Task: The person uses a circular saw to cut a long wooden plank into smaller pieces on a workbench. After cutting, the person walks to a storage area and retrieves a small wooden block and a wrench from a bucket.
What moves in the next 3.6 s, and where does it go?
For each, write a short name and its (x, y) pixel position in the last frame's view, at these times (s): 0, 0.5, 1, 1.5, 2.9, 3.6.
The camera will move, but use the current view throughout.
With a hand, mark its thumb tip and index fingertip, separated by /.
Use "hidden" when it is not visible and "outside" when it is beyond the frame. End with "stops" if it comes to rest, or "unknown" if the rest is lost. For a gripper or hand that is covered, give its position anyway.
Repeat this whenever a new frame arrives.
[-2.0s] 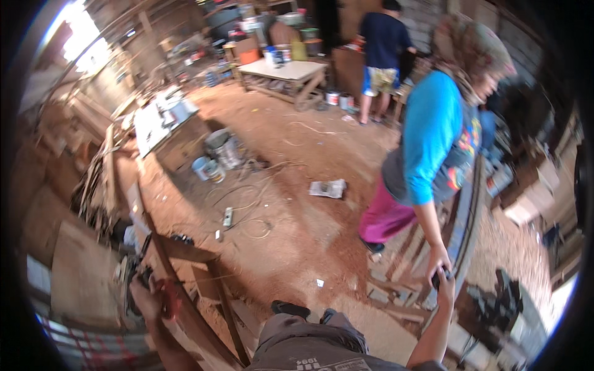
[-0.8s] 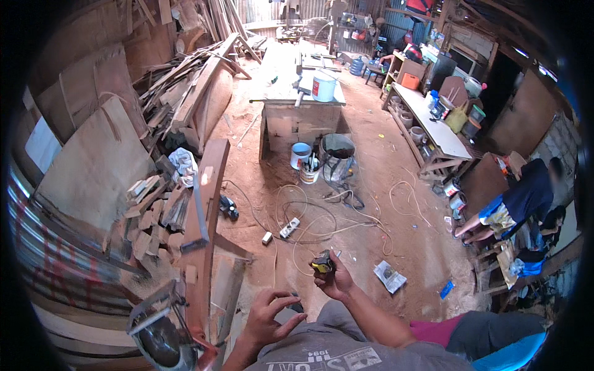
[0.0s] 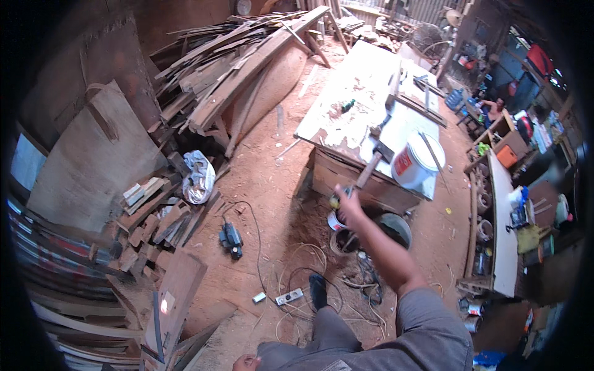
left hand: (255, 358)/(251, 355) (273, 370)/outside outside outside outside outside
right hand: (339, 185)/(341, 192) (340, 132)/(342, 131) (266, 170)/(264, 171) outside outside outside

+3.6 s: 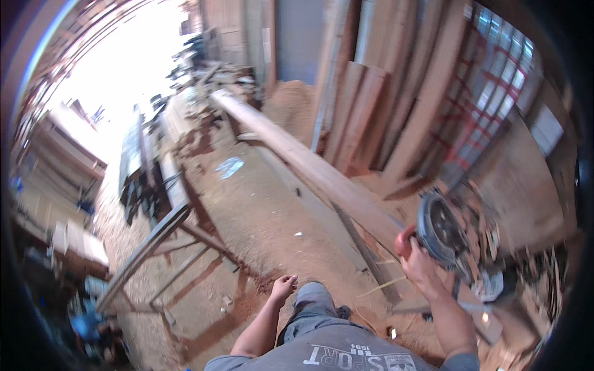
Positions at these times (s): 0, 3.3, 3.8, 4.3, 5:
red circular saw: (432, 232) hidden hidden hidden (301, 290)
metal try square: (471, 307) (178, 192) (175, 199) (177, 194) hidden
left hand: (297, 277)/(298, 280) (184, 207)/(185, 209) (182, 216)/(177, 220) (212, 202)/(205, 204) (273, 185)/(275, 179)

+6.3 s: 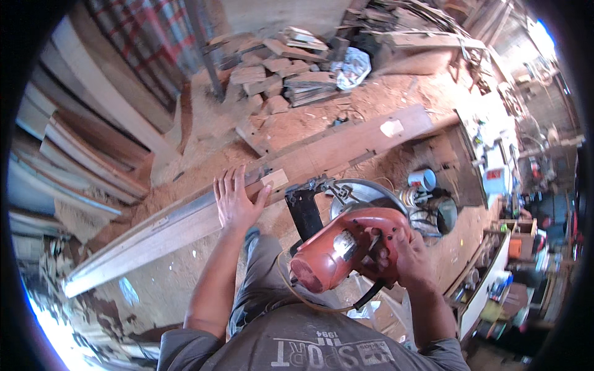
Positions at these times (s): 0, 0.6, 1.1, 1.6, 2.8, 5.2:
red circular saw: (348, 237) (357, 201) (354, 200) (354, 201) (352, 195) (366, 180)
left hand: (267, 188)/(242, 165) (286, 197)/(251, 169) (287, 197)/(254, 172) stops
right hand: (395, 228)/(375, 232) (397, 171)/(379, 183) (398, 170)/(381, 181) (398, 168)/(383, 179) (393, 164)/(383, 179) (384, 152)/(359, 172)

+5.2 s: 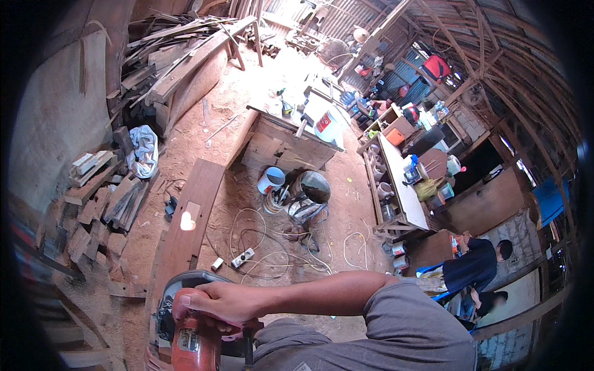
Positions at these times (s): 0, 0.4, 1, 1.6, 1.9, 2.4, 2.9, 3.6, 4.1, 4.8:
red circular saw: (197, 326) (190, 328) (212, 324) (206, 328) (206, 327) (210, 326) (202, 329) stops
right hand: (184, 295)/(189, 320) (189, 296)/(185, 311) (209, 273)/(214, 293) (200, 271)/(214, 297) (200, 272)/(215, 297) (206, 269)/(219, 293) (195, 274)/(208, 296) (196, 272)/(208, 290) (203, 273)/(208, 289) (197, 270)/(211, 291)

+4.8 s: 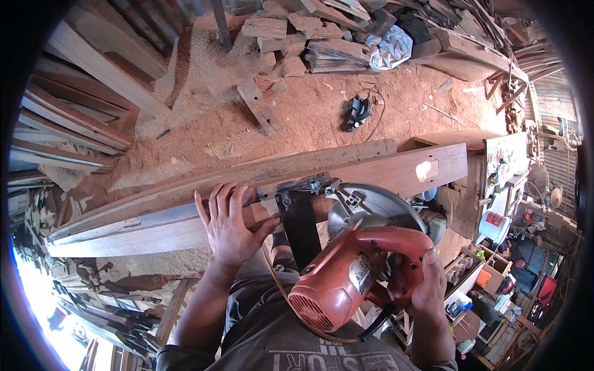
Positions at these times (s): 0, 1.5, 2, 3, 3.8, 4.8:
red circular saw: (351, 260) (352, 258) (351, 256) (350, 250) (349, 246) (350, 241)
right hand: (436, 245)/(400, 253) (437, 242)/(401, 247) (435, 241)/(397, 240) (434, 233)/(395, 230) (437, 230)/(398, 227) (437, 224)/(399, 223)

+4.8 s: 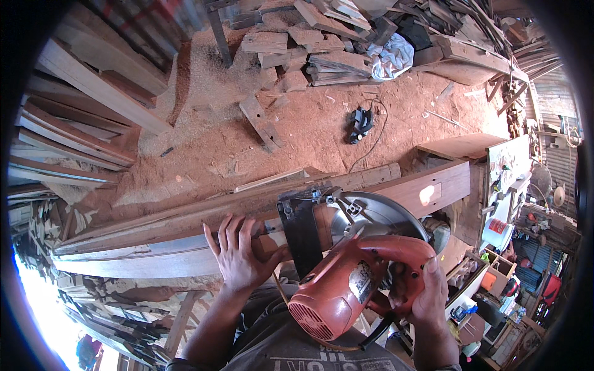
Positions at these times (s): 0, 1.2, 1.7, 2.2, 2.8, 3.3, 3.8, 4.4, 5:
red circular saw: (353, 270) (351, 258) (351, 253) (347, 247) (348, 193) (409, 300) (380, 307) (378, 306) (377, 299)
long wooden plank: (264, 238) (264, 238) (264, 238) (264, 238) (264, 238) (275, 227) (254, 221) (257, 224) (264, 229)
left hand: (283, 252)/(253, 220) (283, 252)/(253, 220) (285, 254)/(252, 221) (283, 254)/(251, 222) (277, 245)/(242, 213) (260, 248)/(248, 200) (246, 236)/(246, 178) (250, 234)/(248, 179) (265, 236)/(252, 190)
right hand: (435, 255)/(400, 251) (438, 240)/(401, 240) (439, 237)/(400, 239) (437, 229)/(398, 229) (444, 168)/(400, 184) (433, 317)/(419, 307) (392, 308)/(384, 306) (386, 307)/(381, 302) (389, 296)/(382, 291)

